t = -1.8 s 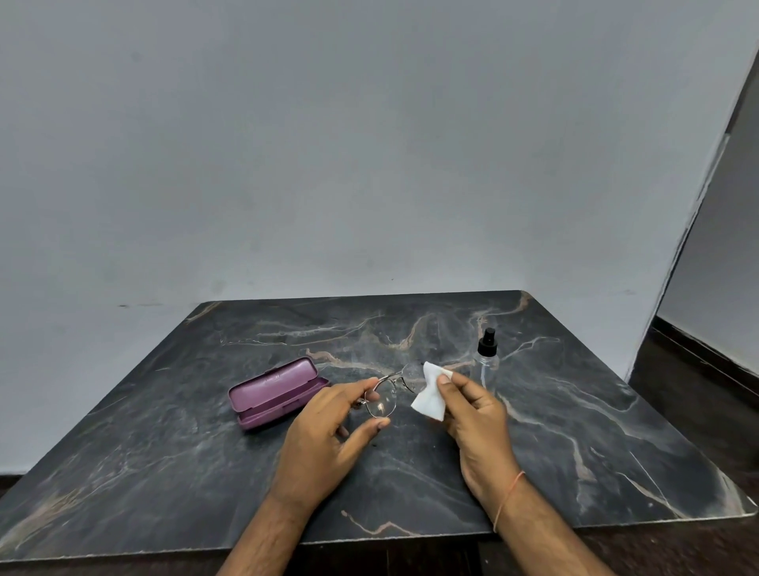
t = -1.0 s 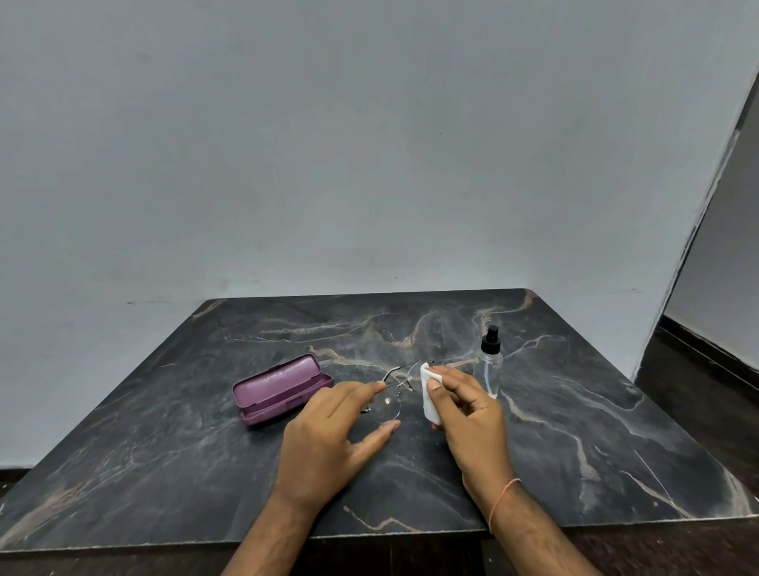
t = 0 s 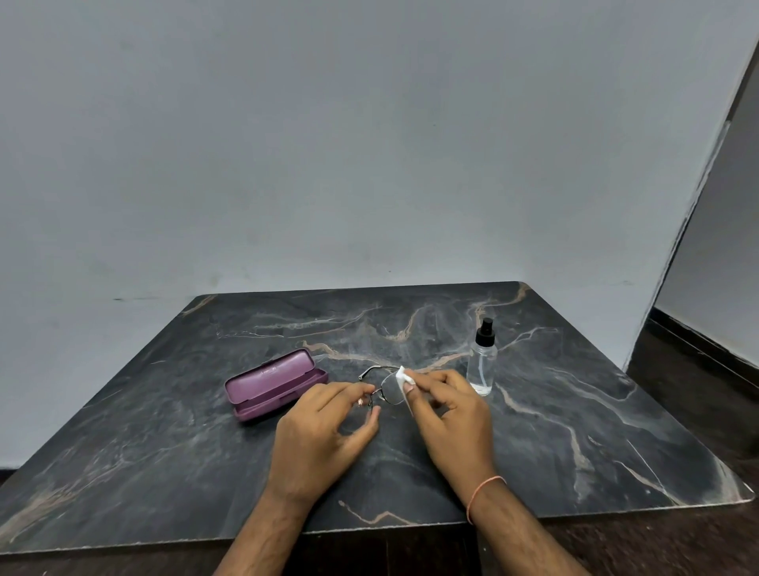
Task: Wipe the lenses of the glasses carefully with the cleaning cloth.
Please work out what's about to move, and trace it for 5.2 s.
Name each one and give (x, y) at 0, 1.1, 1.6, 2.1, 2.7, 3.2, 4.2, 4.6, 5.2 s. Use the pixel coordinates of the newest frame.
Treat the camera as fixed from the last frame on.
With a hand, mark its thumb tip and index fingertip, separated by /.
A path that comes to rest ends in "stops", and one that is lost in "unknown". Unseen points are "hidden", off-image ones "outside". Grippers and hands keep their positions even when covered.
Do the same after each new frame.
white cleaning cloth: (404, 384) (410, 385) (396, 402) (402, 396) (411, 387) (408, 405) (388, 396) stops
right hand: (406, 381)/(404, 366) (408, 389)/(410, 388) (396, 407)/(400, 406) (399, 396)/(400, 394) (406, 384)/(406, 382) (411, 386)/(405, 388) (399, 391)/(379, 380) stops

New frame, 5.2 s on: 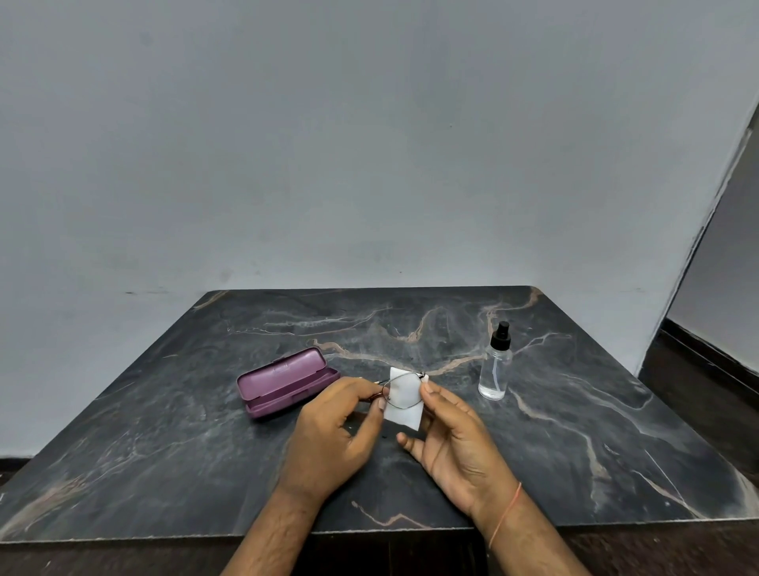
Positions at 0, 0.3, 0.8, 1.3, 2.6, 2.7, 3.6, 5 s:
white cleaning cloth: (406, 398) (406, 398) (397, 398) (366, 392) (421, 374) (416, 371) (399, 380) (399, 381)
left hand: (378, 397)/(383, 392) (375, 393)/(380, 394) (370, 390)/(375, 392) (361, 404)/(371, 374) (364, 381)/(369, 387) (365, 383)/(371, 388) (372, 388)/(378, 392) (368, 386)/(375, 393)
right hand: (411, 387)/(397, 381) (416, 386)/(404, 380) (411, 383)/(386, 378) (400, 400)/(386, 399) (427, 394)/(429, 389) (421, 392)/(420, 382) (409, 399)/(392, 385) (417, 376)/(396, 379)

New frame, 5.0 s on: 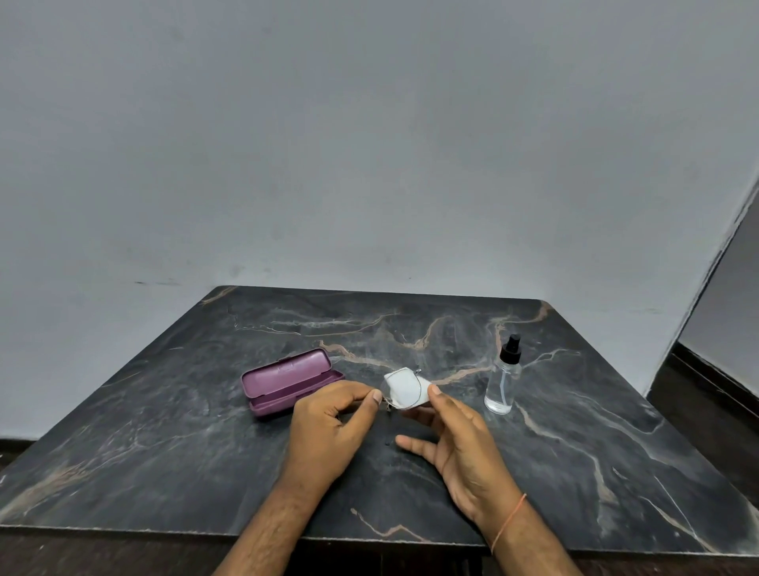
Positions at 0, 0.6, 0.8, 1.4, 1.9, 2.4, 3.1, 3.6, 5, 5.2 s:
thin metal-framed glasses: (385, 399) (385, 399) (385, 398) (384, 400) (384, 398) (389, 399) (386, 393) (373, 391) (373, 384) (372, 383)
white cleaning cloth: (407, 388) (410, 385) (403, 385) (397, 386) (402, 394) (414, 382) (429, 372) (390, 393) (400, 386) (394, 388)
left hand: (374, 392)/(381, 399) (375, 391)/(380, 394) (376, 392)/(382, 395) (378, 394)/(385, 398) (374, 392)/(380, 389) (378, 394)/(385, 396) (375, 389)/(380, 390) (374, 388)/(380, 390) (361, 382)/(370, 386) (364, 383)/(371, 385)
right hand: (425, 385)/(403, 387) (433, 384)/(408, 382) (426, 385)/(401, 384) (450, 375)/(397, 381) (428, 381)/(402, 380) (451, 374)/(413, 374) (428, 389)/(423, 404) (403, 412)/(394, 380) (413, 414)/(406, 379) (408, 417)/(399, 382)

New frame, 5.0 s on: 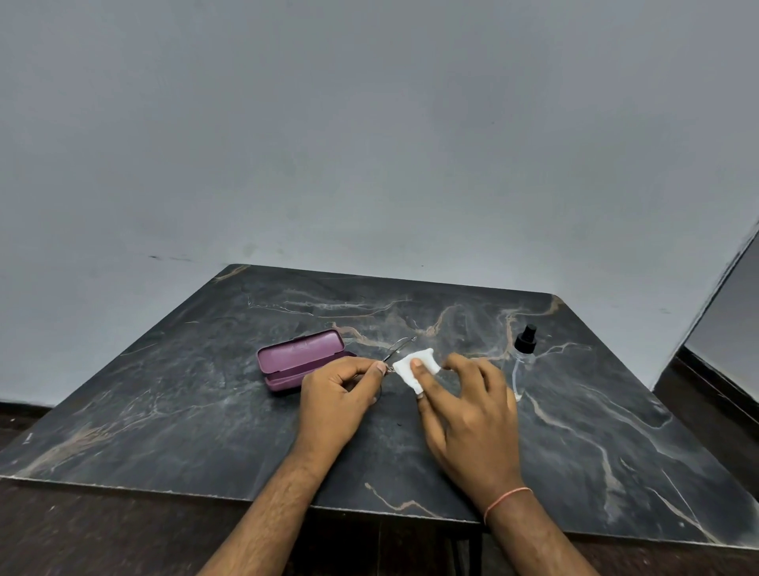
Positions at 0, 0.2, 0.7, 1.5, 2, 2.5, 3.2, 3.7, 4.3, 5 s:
thin metal-framed glasses: (389, 365) (388, 364) (389, 372) (391, 366) (401, 370) (414, 374) (443, 371) (429, 364) (425, 361) (423, 354)
white cleaning cloth: (415, 368) (410, 371) (405, 368) (418, 382) (437, 372) (448, 370) (480, 360) (475, 349) (412, 368) (401, 373)
left hand: (378, 362)/(386, 367) (381, 364)/(386, 366) (390, 372)/(394, 378) (377, 366)/(386, 369) (395, 374)/(399, 375) (379, 383)/(395, 362) (405, 383)/(410, 386) (393, 374)/(395, 388) (393, 372)/(399, 382) (387, 370)/(395, 373)
right hand: (427, 396)/(422, 362) (422, 399)/(415, 364) (414, 395)/(406, 359) (432, 387)/(426, 389) (453, 374)/(435, 378) (463, 373)/(446, 374) (489, 367)/(481, 362) (483, 366)/(471, 368) (418, 395)/(413, 364) (411, 402)/(402, 368)

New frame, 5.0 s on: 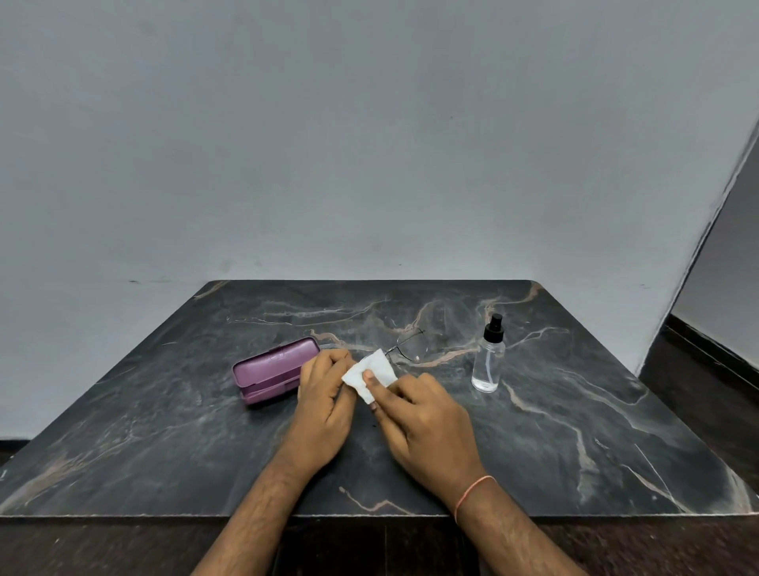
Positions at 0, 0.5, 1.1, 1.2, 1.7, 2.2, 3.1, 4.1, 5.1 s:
thin metal-framed glasses: (390, 354) (371, 352) (394, 347) (399, 345) (396, 347) (397, 350) (402, 349) (381, 340) (407, 382)
white cleaning cloth: (369, 374) (380, 369) (384, 365) (384, 363) (380, 361) (380, 362) (384, 355) (385, 369) (438, 396)
left hand: (353, 374)/(365, 375) (342, 362)/(354, 376) (350, 366)/(364, 378) (353, 368)/(364, 379) (350, 367)/(361, 379) (348, 366)/(361, 378) (358, 374)/(367, 388) (333, 357)/(347, 373) (365, 381)/(379, 386)
right hand: (380, 402)/(369, 369) (388, 393)/(380, 366) (399, 366)/(387, 379) (406, 360)/(379, 372) (406, 360)/(379, 372) (402, 361)/(379, 367) (399, 360)/(377, 364) (404, 373)/(383, 368) (455, 385)/(438, 394)

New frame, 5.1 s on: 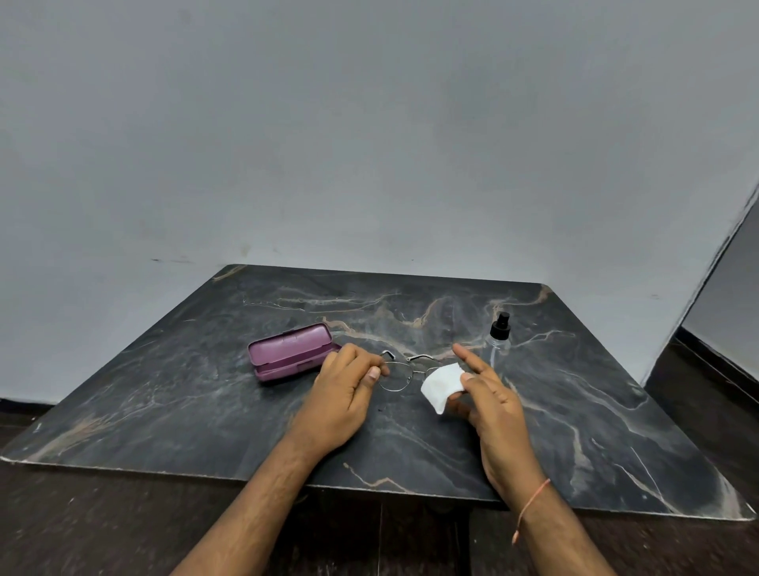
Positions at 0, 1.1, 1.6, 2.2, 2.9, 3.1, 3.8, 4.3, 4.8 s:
white cleaning cloth: (442, 386) (440, 375) (406, 394) (409, 406) (415, 391) (416, 386) (391, 390) (388, 388) (397, 402)
left hand: (374, 367)/(386, 373) (383, 384)/(388, 359) (386, 386)/(392, 375) (389, 394)/(395, 384) (386, 391)/(389, 379) (384, 394)/(387, 385) (372, 375)/(379, 374) (364, 374)/(388, 370) (361, 353)/(400, 378)
right hand: (459, 377)/(443, 384) (455, 374)/(439, 380) (421, 398)/(412, 403) (421, 394)/(414, 391) (439, 384)/(436, 386) (446, 380)/(441, 381) (398, 431)/(409, 366) (416, 401)/(419, 395) (433, 392)/(433, 385)

